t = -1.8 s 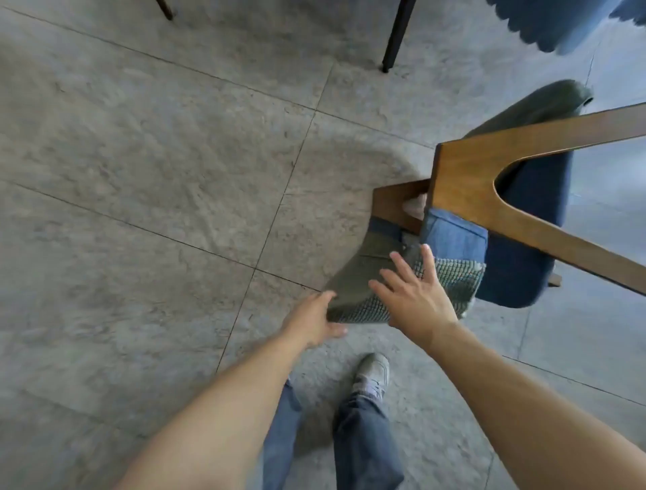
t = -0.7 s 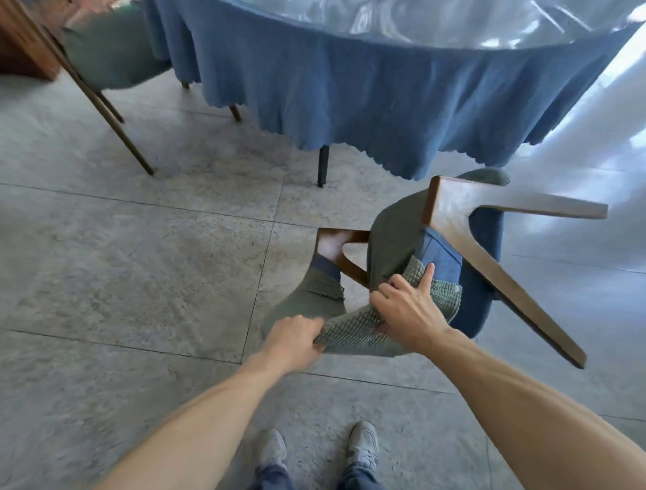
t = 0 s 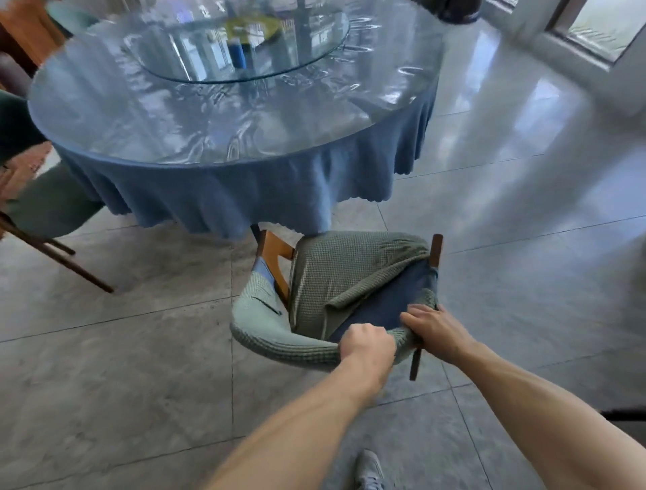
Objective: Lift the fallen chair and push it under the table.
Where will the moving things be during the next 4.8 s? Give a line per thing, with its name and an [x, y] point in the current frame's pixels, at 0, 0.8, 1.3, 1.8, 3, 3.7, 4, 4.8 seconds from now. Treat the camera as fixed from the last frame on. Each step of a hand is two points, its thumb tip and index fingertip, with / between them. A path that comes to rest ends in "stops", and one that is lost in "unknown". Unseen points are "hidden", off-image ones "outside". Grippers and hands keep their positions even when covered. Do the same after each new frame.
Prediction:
wooden armchair with loose green cover: [348, 293] [361, 284] [362, 278] [353, 299] stops
left hand: [375, 353]/[377, 343] [434, 320]/[433, 318] [406, 330]/[390, 314] [319, 293]/[307, 292] outside outside outside outside
right hand: [421, 349]/[413, 331] [451, 307]/[438, 300] [452, 324]/[441, 308] [358, 286]/[366, 282] outside outside outside outside

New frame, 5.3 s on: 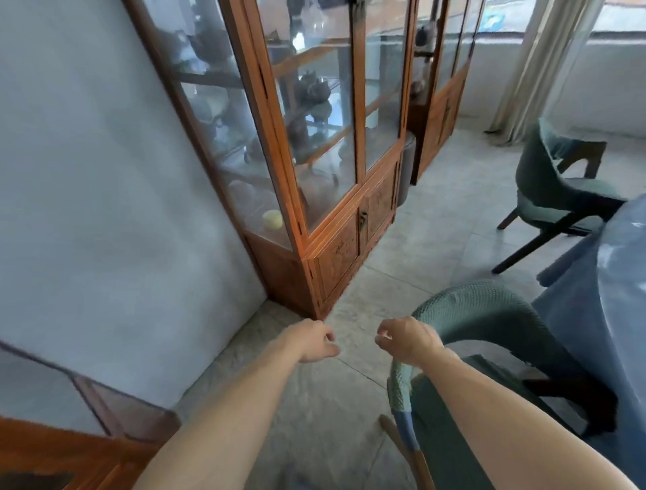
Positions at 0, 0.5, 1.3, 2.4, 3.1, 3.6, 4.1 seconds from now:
wooden armchair with green cover: [485, 379] [485, 379] [485, 379] [476, 389] [486, 354] [476, 318] [473, 311]
left hand: [342, 347]/[335, 339] [390, 267]/[391, 263] [478, 267]/[498, 272] [480, 290]/[491, 308] [462, 272]/[462, 276] [431, 262]/[430, 266] [431, 269]/[428, 272]
right hand: [378, 331]/[381, 329] [434, 272]/[440, 274] [505, 292]/[510, 302] [436, 304]/[463, 312] [430, 305]/[454, 296] [418, 307]/[436, 293] [420, 312]/[435, 300]

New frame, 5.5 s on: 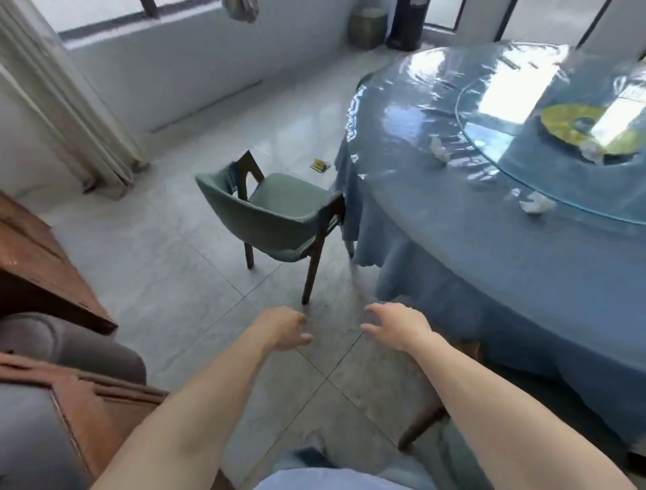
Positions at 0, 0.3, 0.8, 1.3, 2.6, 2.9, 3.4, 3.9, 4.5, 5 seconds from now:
wooden armchair with green cover: [278, 212] [278, 212] [278, 212] [278, 212] [268, 186] [264, 177] [255, 156] [265, 140] [276, 127] [272, 118]
left hand: [314, 336]/[305, 321] [247, 290]/[240, 280] [212, 220]/[205, 215] [208, 180]/[209, 172] [203, 173]/[216, 176] [202, 161]/[214, 165] [203, 140]/[212, 147] [225, 124]/[234, 130] [247, 119]/[253, 125] [249, 112]/[252, 119]
right hand: [360, 323]/[365, 307] [290, 274]/[291, 260] [242, 204]/[247, 198] [228, 182]/[236, 177] [207, 181]/[222, 179] [204, 167]/[220, 167] [198, 142]/[215, 146] [218, 124]/[233, 131] [238, 117]/[253, 127] [239, 115]/[251, 125]

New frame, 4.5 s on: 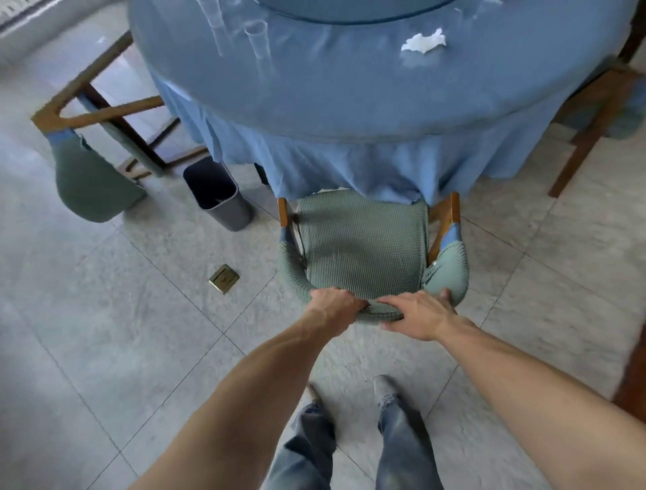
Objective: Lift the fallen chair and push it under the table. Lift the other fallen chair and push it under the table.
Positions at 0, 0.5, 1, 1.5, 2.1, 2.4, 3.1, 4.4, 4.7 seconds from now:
wooden armchair with green cover: [365, 255] [364, 255] [370, 255] [322, 220] stops
left hand: [348, 313]/[359, 302] [330, 311]/[342, 305] [334, 330]/[339, 304] [164, 345]/[161, 322] outside outside outside outside [0, 176]/[9, 178]
right hand: [376, 321]/[376, 296] [358, 325]/[361, 304] [363, 329]/[370, 314] [209, 321]/[218, 300] outside outside outside outside [21, 159]/[22, 156]

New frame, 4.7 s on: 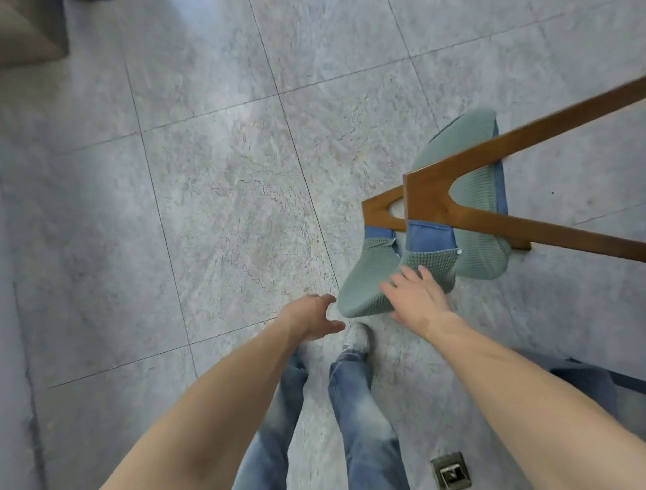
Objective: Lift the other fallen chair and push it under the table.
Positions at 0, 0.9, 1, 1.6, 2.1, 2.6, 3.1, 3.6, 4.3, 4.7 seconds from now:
wooden armchair with green cover: [439, 222] [436, 228] [437, 222] [470, 179] [501, 139] [566, 122] [567, 123] [527, 108] [521, 115] [526, 106]
left hand: [343, 323]/[332, 295] [359, 309]/[365, 299] [358, 304]/[363, 300] [375, 241]/[371, 241] [436, 155]/[429, 155] [580, 107]/[561, 113] [557, 94]/[554, 85] [469, 97]/[464, 106] [452, 2]/[479, 23] outside/[490, 18]
right hand: [390, 308]/[383, 284] [385, 287]/[386, 293] [387, 283]/[387, 289] [423, 228]/[421, 220] [483, 174]/[494, 158] [574, 170]/[617, 163] [533, 165]/[556, 174] [479, 172]/[477, 167] [441, 77]/[475, 86] [460, 91]/[480, 81]

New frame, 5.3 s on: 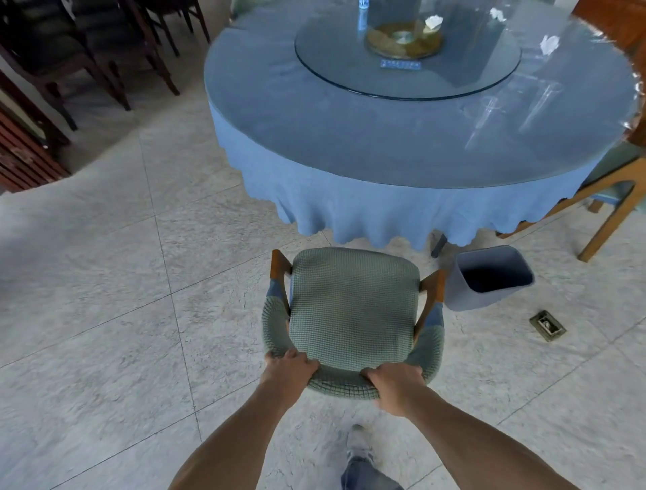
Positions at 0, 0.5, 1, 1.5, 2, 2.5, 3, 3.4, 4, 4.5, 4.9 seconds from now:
wooden armchair with green cover: [353, 318] [369, 307] [369, 307] [369, 307] hidden hidden hidden hidden hidden hidden hidden
left hand: [295, 380]/[312, 360] [238, 342]/[234, 330] [47, 284]/[52, 274] outside outside/[0, 145] outside [15, 57]/[22, 60] [44, 26]/[49, 29] outside/[70, 1] outside outside
right hand: [383, 395]/[368, 379] [266, 338]/[277, 319] [96, 266]/[115, 249] [55, 196]/[70, 188] [53, 135]/[67, 131] [36, 92]/[50, 89] [47, 59]/[60, 58] [73, 25]/[84, 26] [88, 0]/[98, 2] outside outside

